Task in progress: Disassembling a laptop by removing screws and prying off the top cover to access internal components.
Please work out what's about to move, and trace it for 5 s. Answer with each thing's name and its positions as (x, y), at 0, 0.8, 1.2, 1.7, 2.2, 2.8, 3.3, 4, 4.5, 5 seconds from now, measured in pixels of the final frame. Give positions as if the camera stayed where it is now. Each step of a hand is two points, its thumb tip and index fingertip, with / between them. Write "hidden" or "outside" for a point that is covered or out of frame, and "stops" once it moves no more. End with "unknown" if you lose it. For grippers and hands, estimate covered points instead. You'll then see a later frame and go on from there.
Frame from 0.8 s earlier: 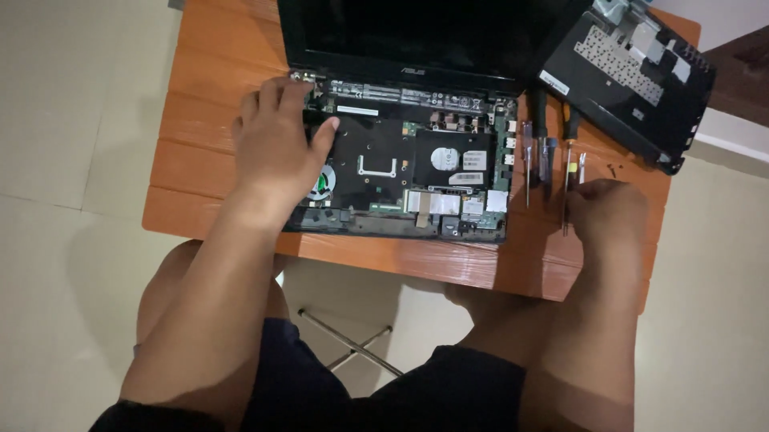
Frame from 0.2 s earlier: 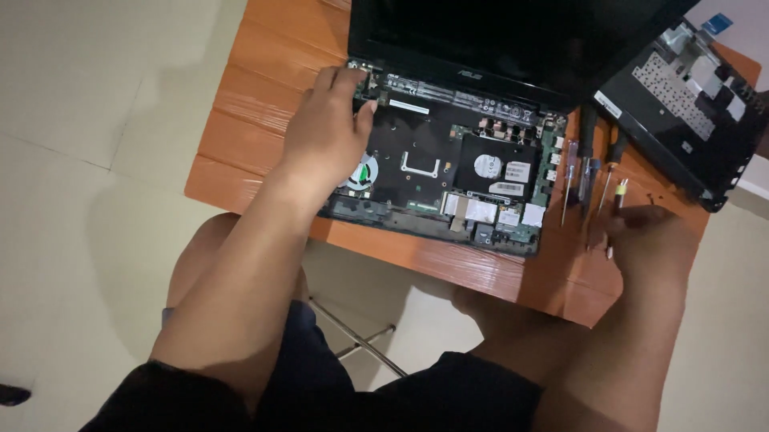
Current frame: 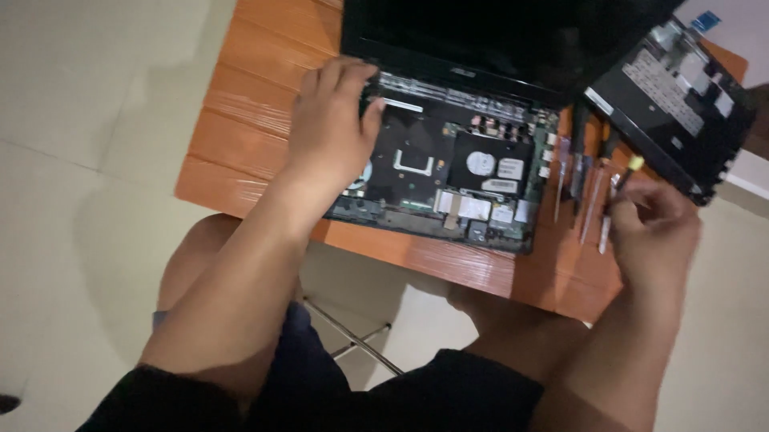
small black screwdriver with yellow cap: (625, 180) (523, 161) (514, 163) (513, 169) (517, 172) (504, 181) (506, 185) (500, 180) (499, 180) (512, 182)
left hand: (377, 101)/(373, 70) (450, 196)/(462, 167) (453, 178)/(467, 164) (474, 162)/(494, 150) (497, 175)/(516, 160) (511, 184)/(524, 173) (511, 189)/(523, 178) (508, 188)/(515, 174) (506, 189)/(514, 173) (499, 187)/(512, 176)
right hand: (626, 203)/(619, 192) (522, 167)/(515, 162) (514, 169)/(504, 163) (509, 172)/(498, 167) (510, 181)/(500, 175) (497, 188)/(488, 190) (492, 190)/(488, 191) (480, 186)/(495, 188) (488, 180)/(498, 185) (505, 181)/(524, 156)

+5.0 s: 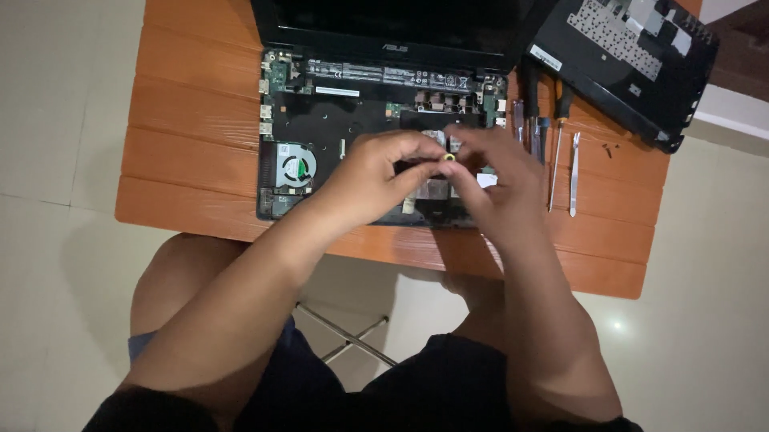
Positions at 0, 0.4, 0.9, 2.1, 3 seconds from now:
left hand: (435, 168)/(446, 155) (438, 169)/(437, 162) (439, 177)/(441, 162) (433, 171)/(432, 156) (432, 166)/(430, 160)
right hand: (438, 161)/(452, 132) (437, 155)/(428, 142) (437, 157)/(433, 137) (429, 161)/(433, 137) (578, 192)/(576, 187)

